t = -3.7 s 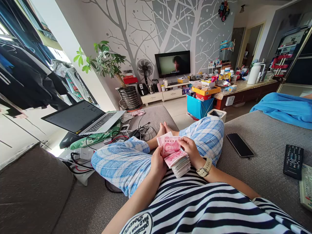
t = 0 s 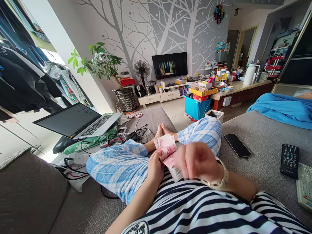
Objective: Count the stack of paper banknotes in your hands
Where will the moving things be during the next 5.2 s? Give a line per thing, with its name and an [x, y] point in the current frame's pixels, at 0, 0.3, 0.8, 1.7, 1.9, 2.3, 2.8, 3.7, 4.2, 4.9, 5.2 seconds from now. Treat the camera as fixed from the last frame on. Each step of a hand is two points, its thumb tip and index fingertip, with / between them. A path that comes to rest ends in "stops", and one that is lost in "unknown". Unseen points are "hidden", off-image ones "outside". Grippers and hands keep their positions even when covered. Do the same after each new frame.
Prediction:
right hand: [192, 175]/[191, 174] [178, 136]/[181, 146] [175, 143]/[179, 149] [178, 138]/[179, 147] [176, 139]/[180, 145] [176, 141]/[178, 147] [174, 142]/[178, 147] [176, 141]/[177, 146] [175, 140]/[178, 146] [175, 140]/[178, 145] [176, 140]/[180, 147]

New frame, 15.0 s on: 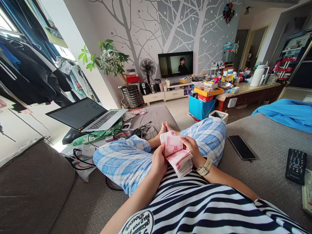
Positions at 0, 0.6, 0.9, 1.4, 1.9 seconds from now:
left hand: [166, 144]/[168, 142] [167, 145]/[169, 144] [168, 145]/[169, 144] [173, 146]/[174, 145] [172, 146]/[173, 146]

